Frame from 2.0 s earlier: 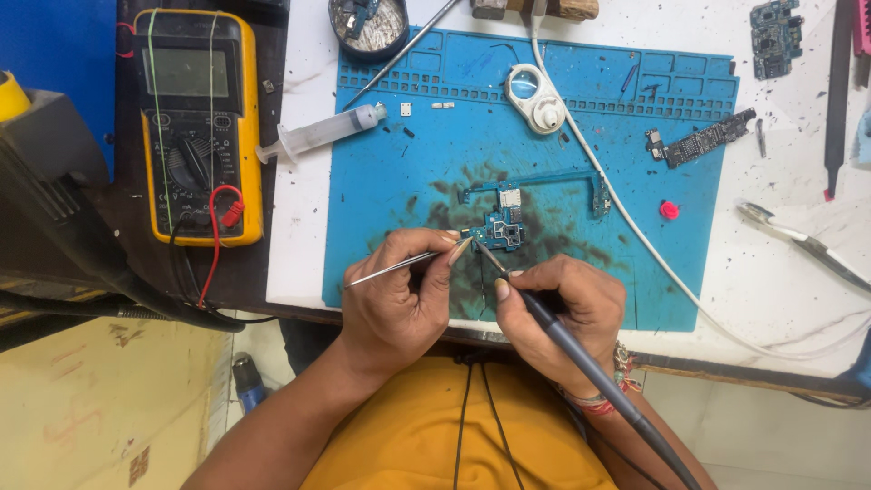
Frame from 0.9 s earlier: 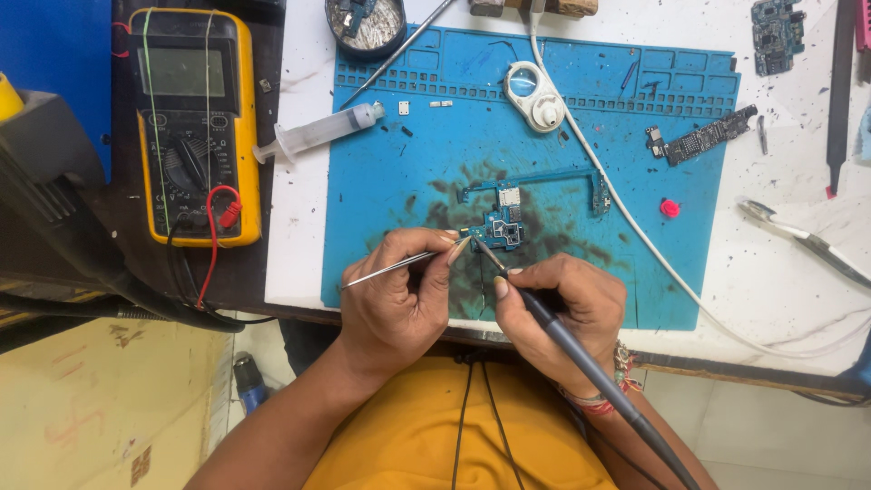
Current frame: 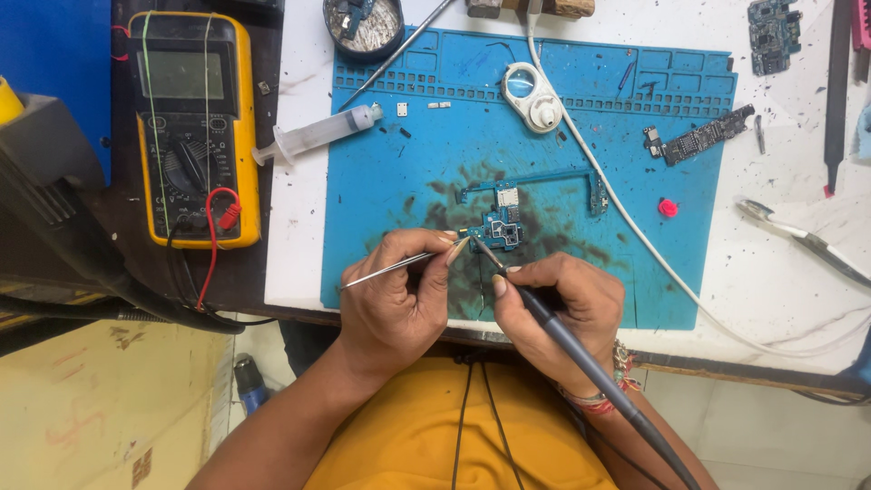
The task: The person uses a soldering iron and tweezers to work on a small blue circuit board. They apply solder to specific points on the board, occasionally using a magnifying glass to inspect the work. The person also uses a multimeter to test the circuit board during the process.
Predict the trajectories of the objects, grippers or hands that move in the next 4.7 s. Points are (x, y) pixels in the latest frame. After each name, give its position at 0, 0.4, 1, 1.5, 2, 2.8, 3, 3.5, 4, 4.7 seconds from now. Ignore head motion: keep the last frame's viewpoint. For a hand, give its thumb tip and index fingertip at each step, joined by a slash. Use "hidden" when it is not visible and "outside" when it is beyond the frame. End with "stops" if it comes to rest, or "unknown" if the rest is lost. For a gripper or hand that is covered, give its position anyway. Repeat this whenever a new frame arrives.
metal tweezers: (403, 263) (407, 262) (406, 242) (421, 249) stops
left hand: (451, 247)/(439, 241) (454, 248)/(439, 242) (465, 240)/(455, 233) (469, 245)/(460, 237) stops
right hand: (502, 279)/(518, 276) (508, 276)/(524, 275) (519, 285)/(537, 280) (521, 294)/(540, 294) (518, 291)/(538, 291) (521, 290)/(541, 292) stops

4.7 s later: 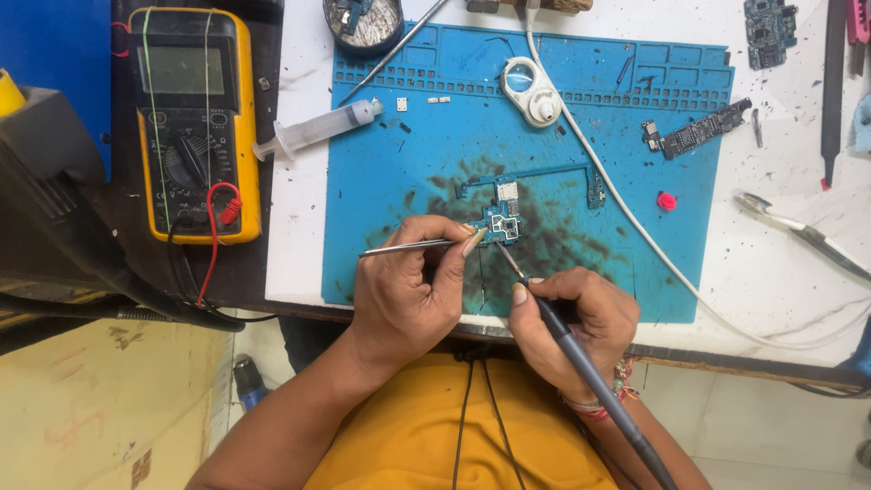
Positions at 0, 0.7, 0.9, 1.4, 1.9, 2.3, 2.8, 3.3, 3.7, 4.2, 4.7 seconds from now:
grey soldering iron: (584, 365) (586, 366) (586, 366) (586, 365) (586, 365) (594, 345) (526, 278) (523, 292) (574, 318) (587, 361) (586, 361)
metal tweezers: (419, 244) (419, 244) (419, 244) (419, 243) (419, 244) (416, 245) (365, 261) (363, 262) (414, 251) stops
small blue circuit board with long arm: (506, 211) (506, 211) (506, 211) (506, 211) (506, 211) (506, 211) (508, 216) (464, 218) stops
left hand: (467, 240)/(461, 234) (467, 240)/(460, 232) (467, 239)/(460, 230) (467, 240)/(460, 231) (465, 240)/(459, 232) (464, 239)/(455, 231) (423, 249)/(399, 238) (424, 252)/(404, 237) (464, 242)/(455, 234) (465, 242)/(456, 235) unknown
right hand: (523, 285)/(543, 289) (525, 283)/(545, 287) (524, 284)/(541, 286) (525, 283)/(543, 287) (527, 283)/(545, 288) (552, 276)/(564, 257) (468, 245)/(539, 184) (488, 268)/(504, 220) (536, 259)/(556, 230) (521, 287)/(537, 284) (518, 286)/(534, 286)

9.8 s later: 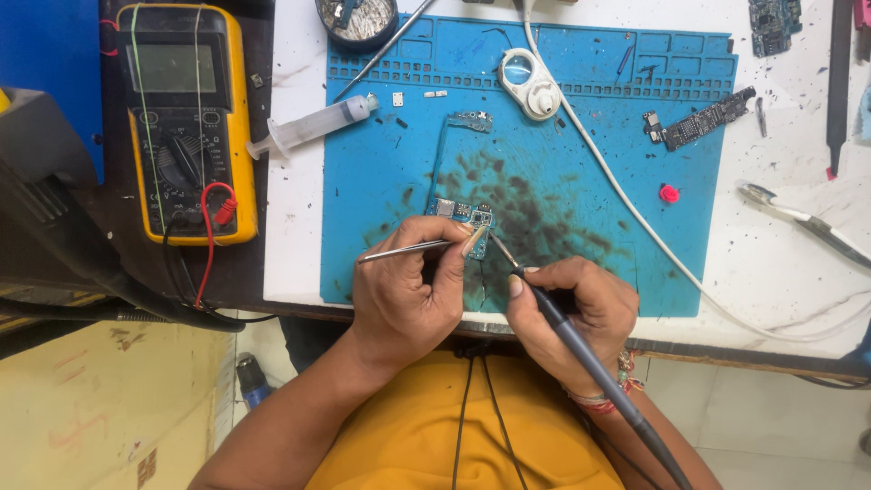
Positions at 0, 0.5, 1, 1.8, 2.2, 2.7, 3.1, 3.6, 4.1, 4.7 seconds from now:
grey soldering iron: (587, 358) (553, 311) (520, 292) (574, 306) (550, 324) (647, 296) (574, 217) (529, 152) (551, 164) (533, 316)
metal tweezers: (416, 246) (392, 250) (377, 262) (415, 277) (464, 305) (643, 153) (652, 181) (666, 221) stops
white magnifying glass: (528, 84) (528, 84) (528, 84) (528, 84) (528, 84) (528, 84) (528, 84) (527, 96) (527, 114) (477, 233)
left hand: (464, 240)/(458, 232) (456, 239)/(442, 225) (444, 245)/(428, 231) (474, 260)/(460, 243) (504, 296)/(499, 254) (503, 289)/(496, 254) (462, 259)/(452, 236) (453, 253)/(447, 237) (445, 253)/(437, 230) (492, 268)/(470, 214)
right hand: (518, 278)/(537, 278) (511, 253)/(527, 226) (498, 253)/(500, 232) (536, 250)/(551, 236) (504, 282)/(523, 271) (630, 216)/(655, 217) (544, 171)/(585, 121) (498, 145)/(543, 84) (516, 138)/(562, 102) (494, 293)/(528, 270)

